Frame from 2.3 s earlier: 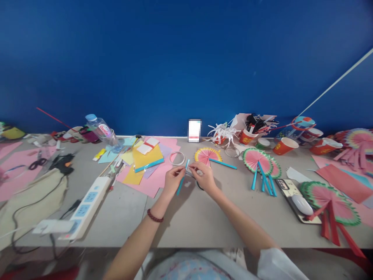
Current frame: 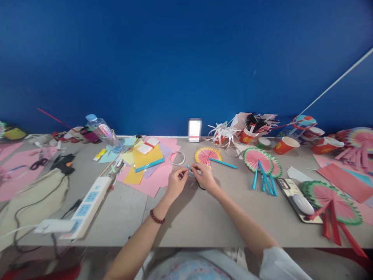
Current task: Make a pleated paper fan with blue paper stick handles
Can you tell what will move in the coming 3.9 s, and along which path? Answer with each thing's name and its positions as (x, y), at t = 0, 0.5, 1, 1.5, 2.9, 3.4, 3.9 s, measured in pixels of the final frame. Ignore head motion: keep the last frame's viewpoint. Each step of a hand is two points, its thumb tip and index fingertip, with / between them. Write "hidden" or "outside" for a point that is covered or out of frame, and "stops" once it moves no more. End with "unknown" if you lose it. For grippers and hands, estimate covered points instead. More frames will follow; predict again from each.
blue paper stick: (188, 170) (187, 170) (187, 170) (184, 176) (191, 172) stops
right hand: (192, 168)/(190, 169) (209, 153)/(208, 155) (230, 128)/(229, 128) (232, 128)/(229, 128) (196, 171)/(195, 171) (197, 172)/(193, 171) (196, 172)/(192, 174)

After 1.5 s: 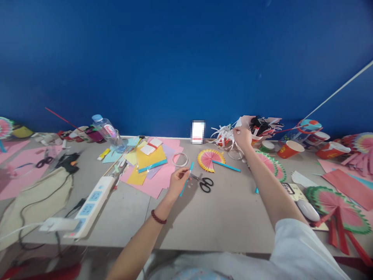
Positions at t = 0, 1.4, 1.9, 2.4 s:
blue paper stick: (187, 178) (194, 174) stops
left hand: (191, 171)/(191, 170) (196, 176)/(195, 173) (196, 177)/(198, 174) (196, 179)/(200, 175)
right hand: (235, 131)/(232, 130) (199, 174)/(198, 173) (200, 174)/(197, 173) (200, 174)/(196, 176)

